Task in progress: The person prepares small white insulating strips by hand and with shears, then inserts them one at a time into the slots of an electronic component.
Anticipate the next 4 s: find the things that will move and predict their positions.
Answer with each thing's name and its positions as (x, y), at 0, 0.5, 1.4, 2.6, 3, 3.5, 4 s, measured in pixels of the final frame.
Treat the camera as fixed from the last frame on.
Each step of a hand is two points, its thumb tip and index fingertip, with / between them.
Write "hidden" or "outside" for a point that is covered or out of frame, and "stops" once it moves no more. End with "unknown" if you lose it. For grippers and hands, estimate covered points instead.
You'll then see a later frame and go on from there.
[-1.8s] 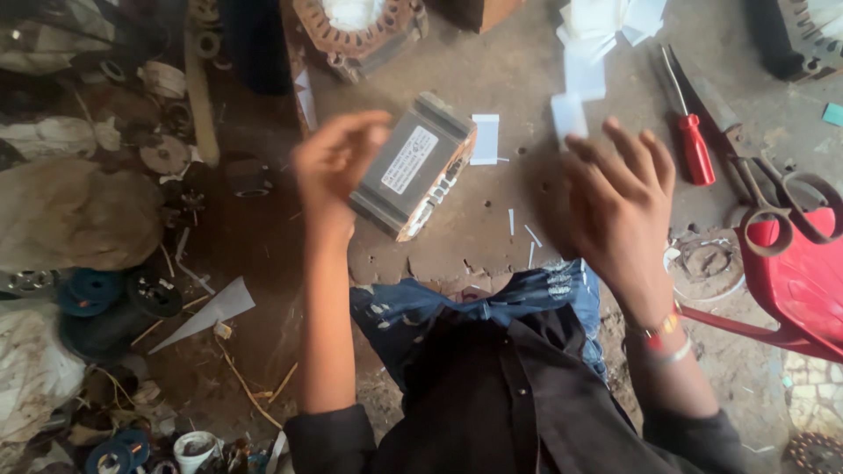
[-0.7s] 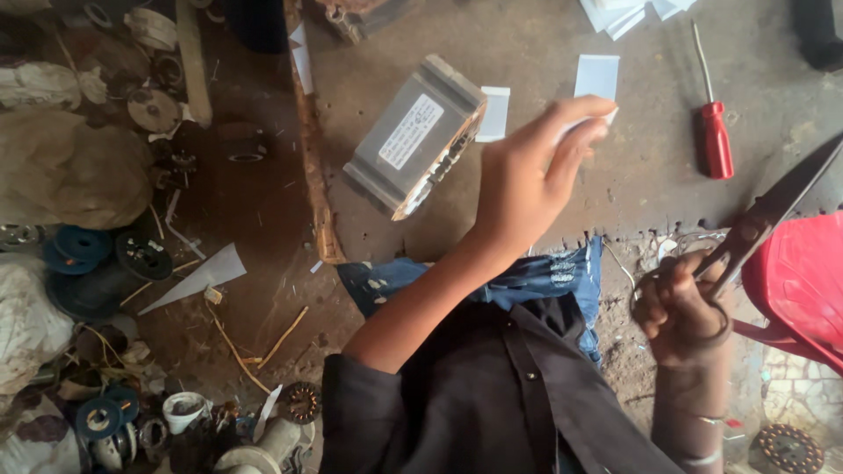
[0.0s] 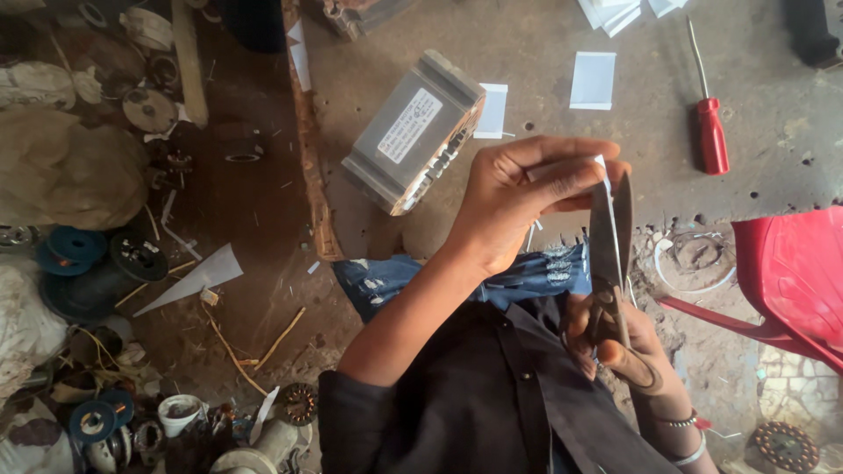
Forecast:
white insulating strip: (597, 166) (607, 167) (607, 170) (603, 167) (593, 163) (603, 185) (602, 170)
left hand: (590, 171)/(605, 151) (598, 179)/(608, 161) (597, 175)/(612, 156) (584, 163)/(594, 151) (582, 168)/(600, 142) (596, 195)/(610, 173) (590, 178)/(607, 158)
right hand: (612, 354)/(576, 329) (602, 344)/(574, 320) (578, 341)/(579, 334) (600, 360)/(572, 335) (607, 352)/(576, 326) (592, 352)/(570, 325) (562, 336)/(567, 319)

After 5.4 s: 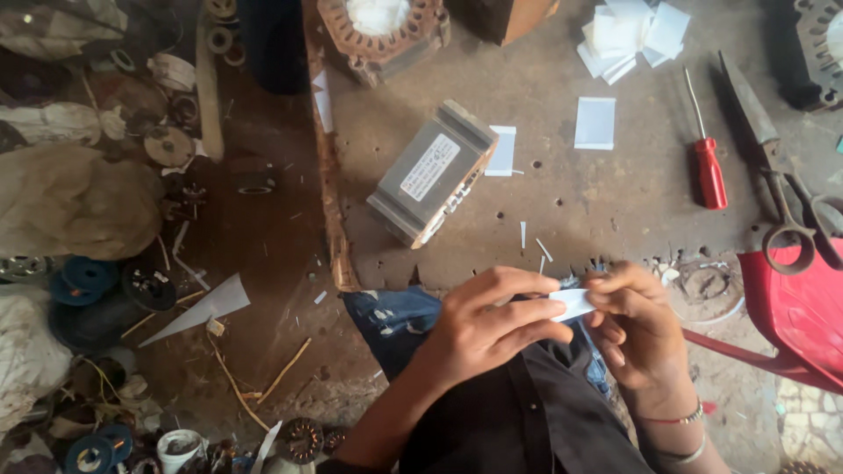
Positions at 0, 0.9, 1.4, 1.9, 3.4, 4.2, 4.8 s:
white insulating strip: (570, 304) (522, 276) (504, 237) (477, 186) (482, 180) (485, 183) hidden
grey motor stator with white label: (432, 172) (432, 172) (432, 172) (438, 170) (447, 163) (443, 158) (438, 160)
left hand: (567, 338)/(561, 304) (503, 290)/(486, 258) (466, 270)/(450, 257) (429, 151)/(431, 131) (452, 151)/(446, 132) (429, 145)/(437, 128) (426, 140)/(436, 128)
right hand: (610, 294)/(606, 288) (527, 283)/(541, 259) (515, 245)/(520, 226) (498, 193)/(489, 192) (489, 208)/(483, 175) (505, 186)/(511, 186) (499, 176)/(516, 181)

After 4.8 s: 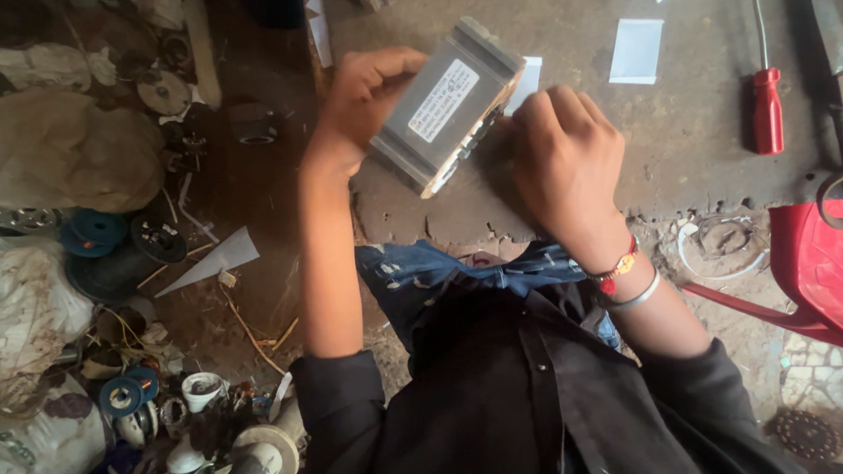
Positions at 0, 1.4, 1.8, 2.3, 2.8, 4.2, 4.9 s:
large metal shears: (835, 112) (835, 112) outside (774, 246) (641, 273) (637, 274) (675, 277)
white insulating strip: (636, 51) (638, 58) (643, 86) (642, 104) (615, 130) (609, 154) (633, 157)
left hand: (433, 82)/(445, 68) (428, 56)/(428, 48) (620, 223)/(631, 189) (625, 127)/(663, 96) (612, 133)/(635, 105) (635, 174)/(653, 145) (626, 158)/(619, 118)
right hand: (515, 125)/(535, 131) (632, 136)/(623, 106) outside (689, 268)/(701, 265) (671, 357)/(603, 323) (611, 338)/(611, 326) (639, 338)/(621, 309)

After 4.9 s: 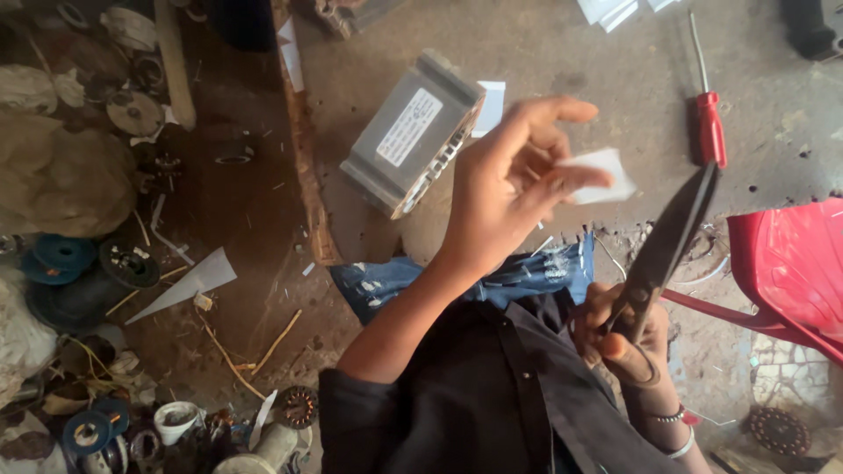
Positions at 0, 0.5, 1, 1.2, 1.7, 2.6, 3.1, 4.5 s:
large metal shears: (641, 287) (588, 282) (594, 285) (601, 285) (587, 279) (778, 166) (776, 123) (776, 123)
white insulating strip: (597, 176) (543, 161) (554, 172) (561, 177) (555, 174) (562, 204) (565, 233) (438, 187)
left hand: (591, 177)/(583, 139) (552, 158)/(572, 129) (573, 181)/(584, 159) (582, 188)/(592, 169) (579, 185)/(593, 159) (563, 213)/(563, 218) (542, 256)/(538, 217) (345, 192)/(331, 161)
right hand: (613, 347)/(596, 318) (606, 348)/(563, 328) (598, 350)/(568, 325) (604, 351)/(572, 323) (568, 338)/(567, 325) (803, 226)/(810, 196) (590, 233)/(593, 231) (455, 188)/(460, 183)

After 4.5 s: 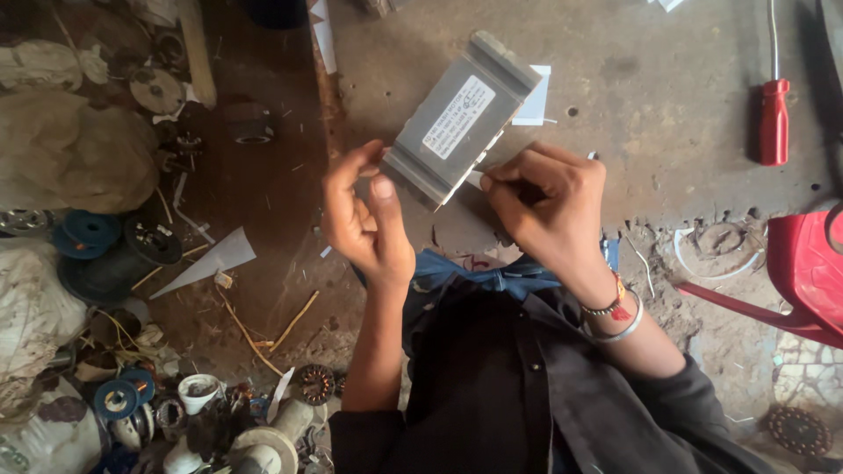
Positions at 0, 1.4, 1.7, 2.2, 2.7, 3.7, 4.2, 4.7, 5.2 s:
large metal shears: (838, 112) (838, 112) outside (665, 280) (611, 264) (606, 245) (601, 243) (639, 240) (617, 261)
white insulating strip: (477, 179) (584, 203) (595, 157) (612, 149) (603, 161) (608, 156) (603, 154) (618, 159) (620, 159)
left hand: (383, 181)/(368, 148) (585, 212)/(595, 197) (596, 178)/(605, 167) (610, 168)/(617, 161) (606, 178)/(604, 188) (615, 173)/(599, 194) (610, 170)/(598, 188) (608, 175)/(607, 162) (613, 173)/(616, 154)
right hand: (492, 181)/(498, 176) (758, 218)/(758, 211) (835, 253)/outside (637, 337)/(610, 299) (586, 328)/(564, 286) (562, 296)/(576, 304) (557, 287)/(578, 302) (590, 276)/(598, 284) (591, 326)/(577, 286)

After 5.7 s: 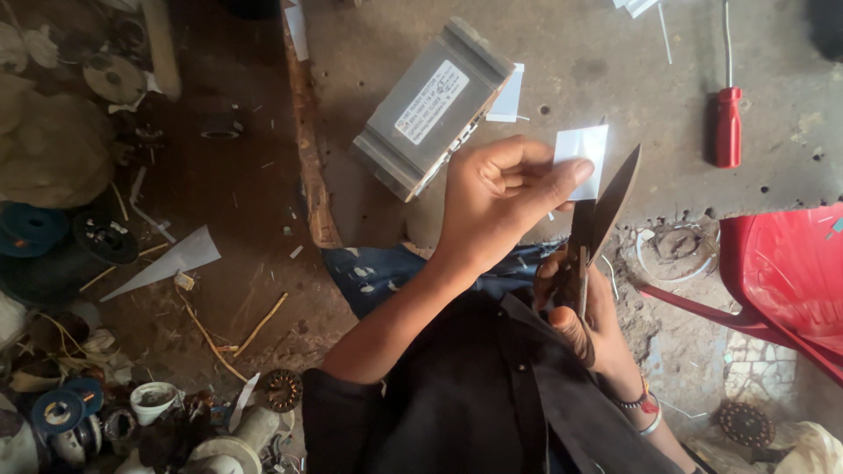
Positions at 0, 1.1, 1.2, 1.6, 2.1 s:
large metal shears: (582, 255) (572, 240) (570, 240) (690, 220) (807, 129)
white insulating strip: (580, 161) (574, 150) (574, 150) (563, 175) (603, 225)
left hand: (581, 172)/(577, 178) (574, 160)/(569, 168) (576, 160)/(568, 168) (565, 177)/(559, 154) (574, 245)/(577, 248)
right hand: (558, 324)/(544, 274) (531, 284)/(544, 295) (532, 283)/(546, 296) (645, 254)/(660, 240) (736, 241)/(731, 213)

